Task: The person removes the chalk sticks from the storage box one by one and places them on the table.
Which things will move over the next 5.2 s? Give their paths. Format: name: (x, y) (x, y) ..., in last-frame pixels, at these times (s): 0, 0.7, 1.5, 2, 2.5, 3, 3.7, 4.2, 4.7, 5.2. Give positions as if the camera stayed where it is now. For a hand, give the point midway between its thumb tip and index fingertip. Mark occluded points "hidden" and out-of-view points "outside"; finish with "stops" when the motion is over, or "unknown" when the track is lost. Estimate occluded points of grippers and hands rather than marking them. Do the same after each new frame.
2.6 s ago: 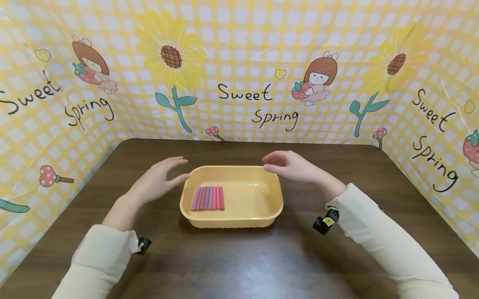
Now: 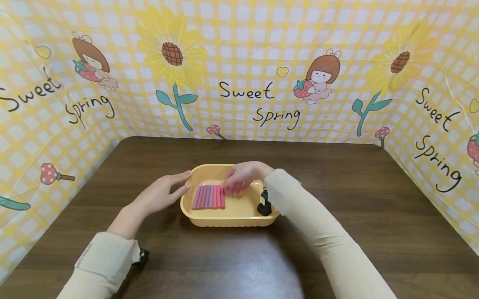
coral pink chalk stick: (223, 197) (223, 197) (225, 193) (230, 186) (243, 179) (260, 180) (289, 181) (303, 190) (304, 196) (303, 197)
right hand: (217, 189) (216, 194) (219, 190) (223, 183) (236, 179) (253, 178) (281, 181) (295, 190) (297, 196) (297, 196)

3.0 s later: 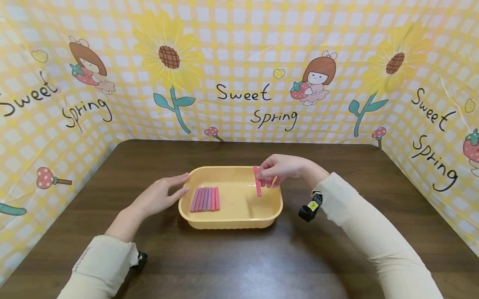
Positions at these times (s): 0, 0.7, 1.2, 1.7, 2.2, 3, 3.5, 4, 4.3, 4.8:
coral pink chalk stick: (257, 181) (286, 183) (301, 191) (302, 197) (301, 198) stops
right hand: (251, 180) (279, 183) (294, 191) (295, 197) (295, 197) (294, 199) (289, 187) (274, 180) (260, 178) (238, 177)

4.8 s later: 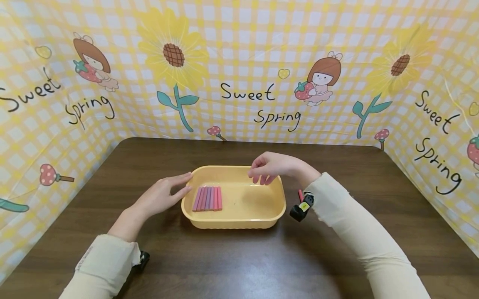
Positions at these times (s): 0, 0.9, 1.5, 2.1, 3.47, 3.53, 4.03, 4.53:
pink chalk stick: (220, 199) (220, 199) (220, 199) (220, 198) (235, 184) (237, 182) (251, 178) (267, 178)
right hand: (242, 177) (219, 180) (215, 191) (215, 196) (228, 182) (230, 181) (244, 178) (260, 179)

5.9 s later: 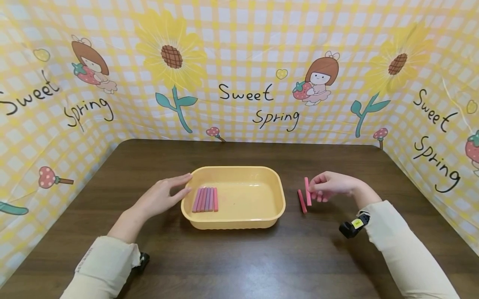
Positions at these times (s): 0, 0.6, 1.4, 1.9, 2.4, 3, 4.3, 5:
pink chalk stick: (308, 191) (309, 198) (307, 201) stops
right hand: (300, 193) (301, 198) (300, 201) (302, 197) (297, 182) (271, 177) (223, 183) (214, 190)

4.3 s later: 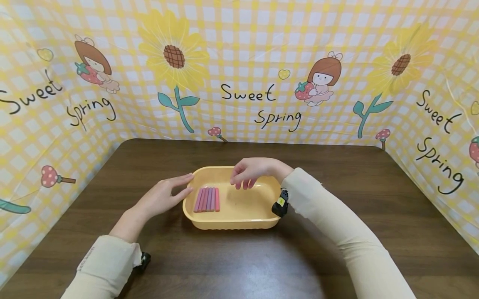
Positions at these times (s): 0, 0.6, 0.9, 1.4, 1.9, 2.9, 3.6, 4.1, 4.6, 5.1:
pink chalk stick: (217, 199) (217, 199) (217, 199) (217, 199) (217, 199) (224, 188) (238, 176) (250, 176) (264, 177) (279, 177)
right hand: (225, 183) (216, 190) (215, 194) (212, 197) (212, 197) (218, 186) (231, 176) (244, 175) (257, 176) (271, 176)

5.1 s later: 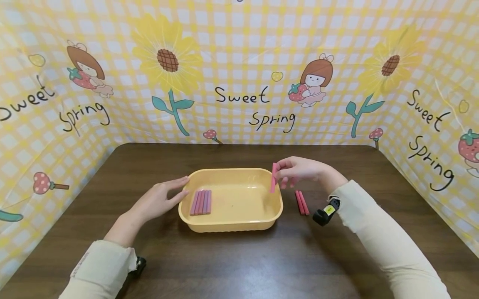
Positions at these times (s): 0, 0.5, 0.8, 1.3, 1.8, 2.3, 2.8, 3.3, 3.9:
pink chalk stick: (274, 178) (291, 179) (299, 182) (308, 189) (312, 196) (309, 200) stops
right hand: (266, 177) (283, 178) (290, 180) (299, 186) (302, 193) (300, 198) (300, 199) (299, 192) (280, 180)

